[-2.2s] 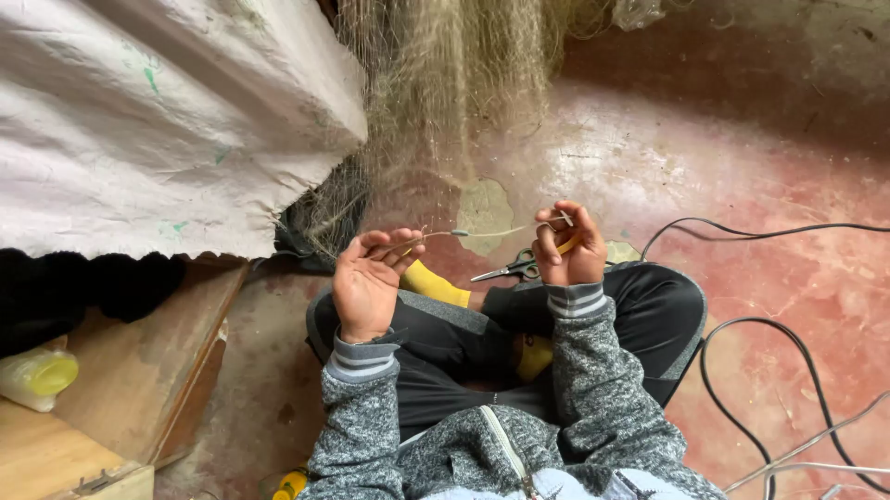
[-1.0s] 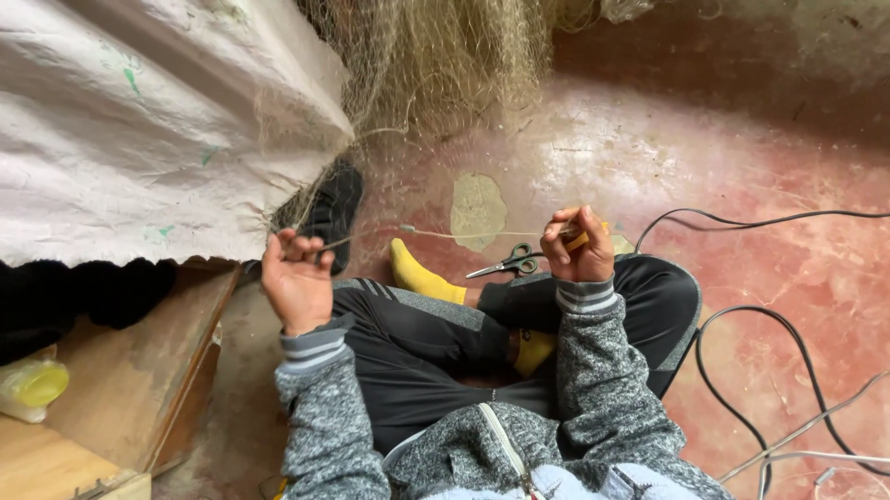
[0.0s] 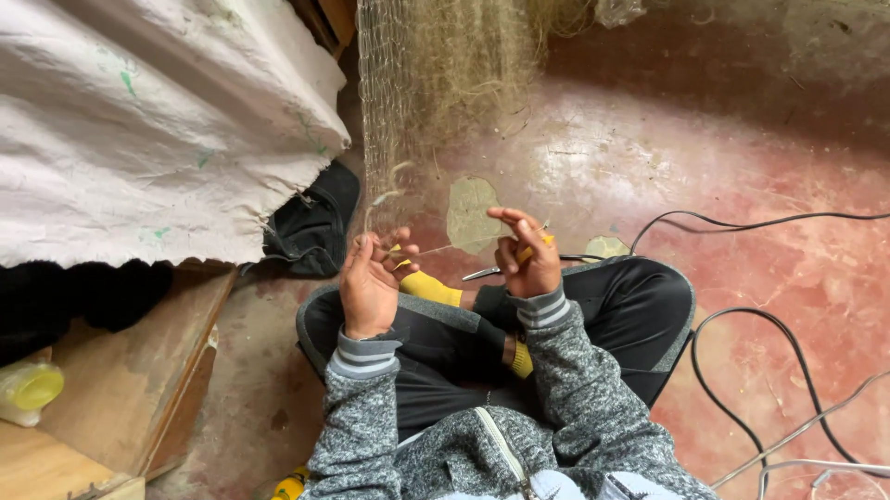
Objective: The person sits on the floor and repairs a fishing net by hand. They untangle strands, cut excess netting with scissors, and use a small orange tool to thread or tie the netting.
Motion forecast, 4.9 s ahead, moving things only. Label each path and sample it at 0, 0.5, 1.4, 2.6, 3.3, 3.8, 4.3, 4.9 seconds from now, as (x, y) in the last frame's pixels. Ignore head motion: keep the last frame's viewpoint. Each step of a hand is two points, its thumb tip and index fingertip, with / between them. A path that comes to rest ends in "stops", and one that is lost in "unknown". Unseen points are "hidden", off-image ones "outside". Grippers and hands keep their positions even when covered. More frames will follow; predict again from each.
beige fishing net with weighted cord: (438, 83) (429, 86) (421, 94) (458, 81) (458, 83) (455, 87) (456, 88) (453, 95)
small orange-yellow netting tool: (534, 247) (517, 238) (484, 221) (556, 249) (552, 250) (552, 248) (553, 249) (492, 233)
left hand: (366, 239)/(377, 244) (300, 253)/(314, 256) (267, 278)/(283, 276) (392, 234)/(412, 219) (351, 222)/(366, 221) (390, 245)/(396, 241) (365, 238)/(372, 243) (404, 252)/(409, 256)
right hand: (524, 224)/(508, 211) (492, 250)/(473, 233) (535, 205)/(457, 167) (572, 225)/(536, 218) (570, 224)/(530, 219) (571, 225)/(525, 223) (550, 226)/(540, 231) (479, 236)/(444, 203)

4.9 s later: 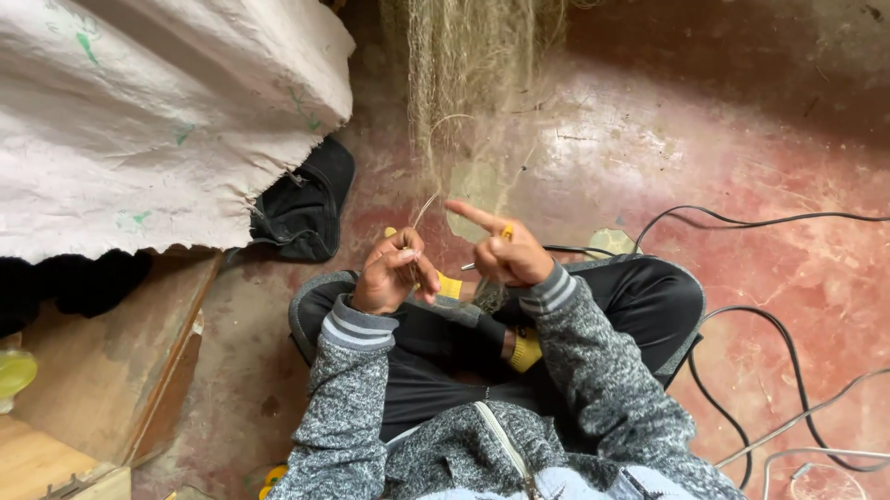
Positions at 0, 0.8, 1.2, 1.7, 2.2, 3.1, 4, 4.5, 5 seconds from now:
beige fishing net with weighted cord: (470, 83) (475, 73) (476, 69) (474, 73) (479, 72) (465, 95) (479, 72) (486, 64) (496, 59)
small orange-yellow netting tool: (506, 237) (550, 232) (563, 232) (558, 238) (501, 293) (544, 219) (631, 214) (613, 214) (532, 234)
left hand: (410, 252)/(415, 256) (388, 251)/(392, 258) (363, 232)/(368, 251) (324, 215)/(338, 216) (384, 247)/(471, 240) (285, 277)/(311, 274) (304, 234)/(314, 234) (339, 232)/(337, 217) (441, 253)/(482, 250)
right hand: (493, 243)/(454, 202) (522, 233)/(517, 231) (541, 220)/(536, 218) (545, 227)/(532, 222) (495, 274)/(478, 266) (561, 197)/(541, 195) (653, 188)/(636, 186) (623, 197)/(615, 185) (515, 235)/(508, 185)

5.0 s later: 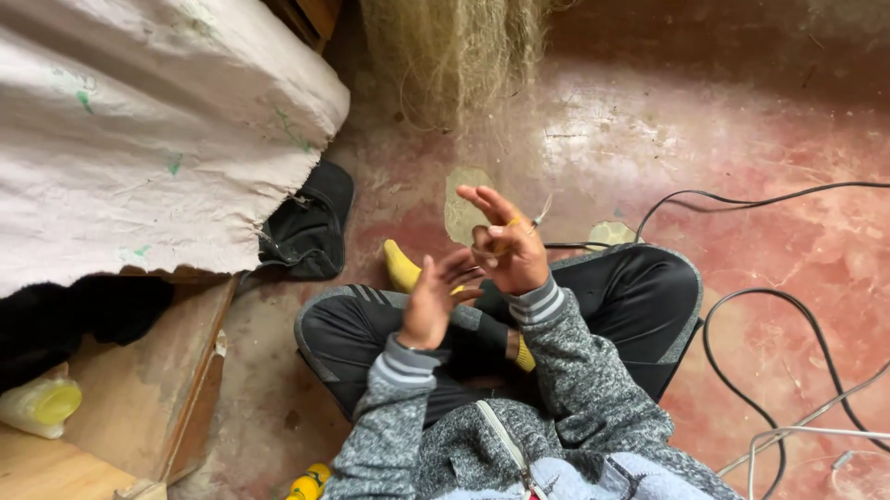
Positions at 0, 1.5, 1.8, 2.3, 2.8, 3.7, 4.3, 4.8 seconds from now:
beige fishing net with weighted cord: (456, 69) (433, 95) (435, 90) (435, 91) (438, 92) (428, 81) (440, 83) (405, 91)
small orange-yellow netting tool: (509, 232) (579, 232) (530, 233) (533, 236) (557, 232) (564, 232) (449, 308) (457, 293)
left hand: (428, 259)/(468, 252) (298, 266)/(303, 250) (371, 274)/(378, 271) (374, 271)/(384, 268) (374, 280)/(385, 281) (342, 282)/(352, 291) (394, 282)/(417, 266) (308, 286)/(353, 261)
right hand: (493, 234)/(480, 187) (579, 217)/(572, 192) (546, 209)/(504, 178) (513, 221)/(504, 228) (552, 208)/(546, 219) (562, 205)/(549, 202) (415, 295)/(393, 280) (428, 285)/(433, 313)

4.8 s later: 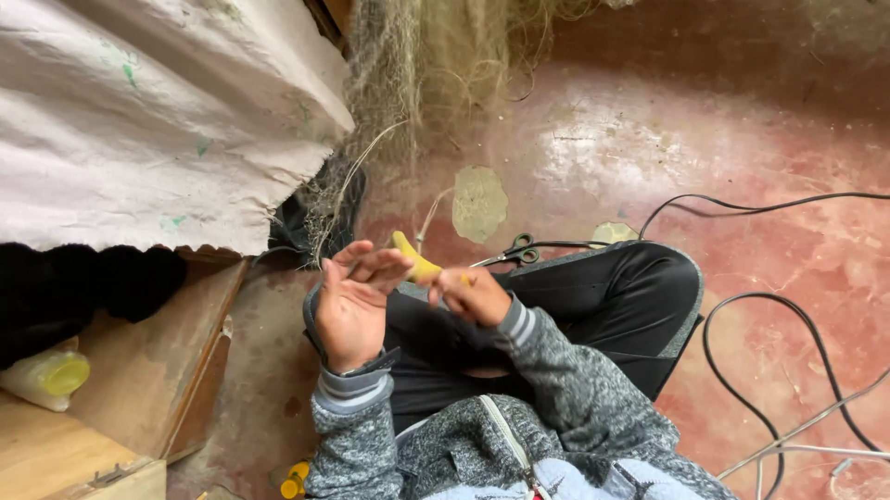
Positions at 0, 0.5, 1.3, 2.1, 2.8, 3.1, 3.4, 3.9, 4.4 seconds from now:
beige fishing net with weighted cord: (424, 83) (433, 91) (456, 101) (440, 90) (443, 83) (449, 81) (445, 77) (432, 79) (444, 75)
small orange-yellow netting tool: (464, 281) (503, 228) (470, 289) (502, 221) (539, 214) (537, 215) (541, 214) (530, 219) (528, 218)
left hand: (322, 264)/(367, 242) (293, 289)/(330, 270) (388, 257)/(427, 225) (425, 301)/(437, 264) (379, 228)/(389, 228) (358, 204)/(367, 225) (389, 205)/(404, 193) (345, 209)/(357, 234) (369, 216)/(369, 237)
right hand: (437, 271)/(441, 299) (538, 193)/(475, 174) (516, 257)/(418, 253) (493, 221)/(451, 167) (510, 197)/(503, 187) (508, 198)/(501, 187) (512, 198)/(505, 187) (495, 208)/(488, 197) (493, 209)/(486, 198)

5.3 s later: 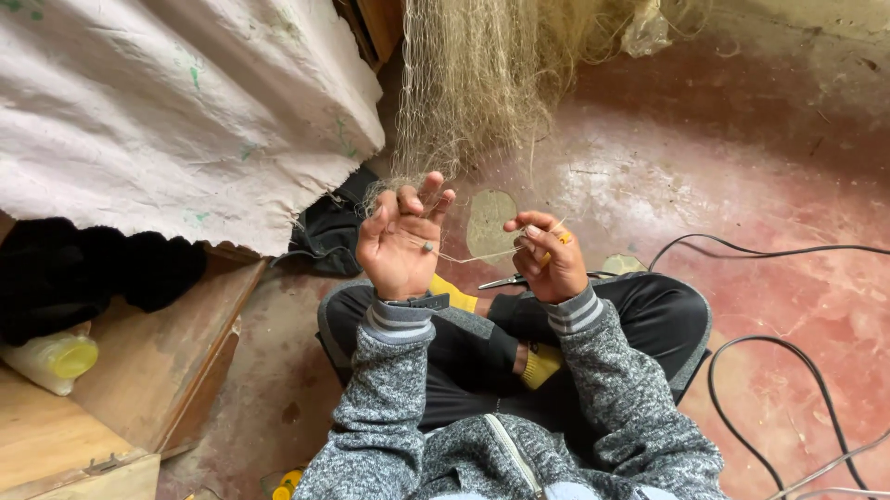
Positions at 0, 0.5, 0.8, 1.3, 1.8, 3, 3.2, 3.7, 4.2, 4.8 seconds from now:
beige fishing net with weighted cord: (470, 90) (471, 90) (464, 84) (446, 82) (434, 77) (430, 69) (432, 70) (435, 69) (442, 70) (441, 64)
small orange-yellow netting tool: (560, 239) (566, 236) (571, 233) (577, 230) stops
left hand: (380, 207)/(391, 230) (388, 202)/(393, 222) (379, 204)/(386, 224) (363, 207)/(367, 227) (382, 208)/(381, 233) (366, 212)/(367, 237) (366, 214)/(365, 240) (370, 216)/(369, 241) (375, 222)/(375, 243) (386, 183)/(373, 166)
right hand: (532, 230)/(523, 215) (535, 227)/(526, 210) (529, 232)/(536, 252) (537, 246)/(551, 228) (410, 171)/(414, 159) (410, 162)/(402, 159) (420, 166)/(414, 167) (435, 165)/(426, 166) (416, 181)/(397, 163) (421, 170)/(421, 170)

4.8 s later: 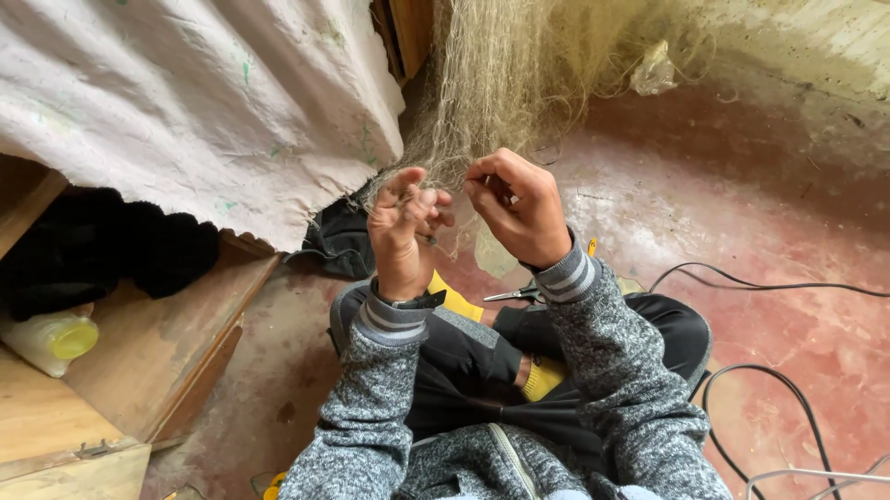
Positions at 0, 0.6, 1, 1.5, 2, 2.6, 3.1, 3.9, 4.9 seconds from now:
beige fishing net with weighted cord: (498, 86) (492, 84) (483, 87) (467, 88) (458, 85) (421, 77) (410, 76) stops
scissors with black and green handles: (517, 294) (517, 294) (517, 294) (510, 298) (505, 269) (517, 192) (456, 124) (434, 126) (432, 129)
left hand: (432, 191)/(420, 174) (419, 190)/(425, 184) (405, 197)/(412, 192) (400, 203)/(405, 197) (391, 183)/(395, 179) (377, 184)/(381, 187) (379, 190)/(382, 189) stops
right hand: (469, 180)/(469, 180) (472, 176)/(464, 176) (487, 210)/(485, 156) (518, 281)/(524, 285) (505, 277)/(508, 268) (523, 244)/(502, 186) (497, 127)/(477, 107) (468, 123)/(457, 112) (471, 127)/(456, 115)

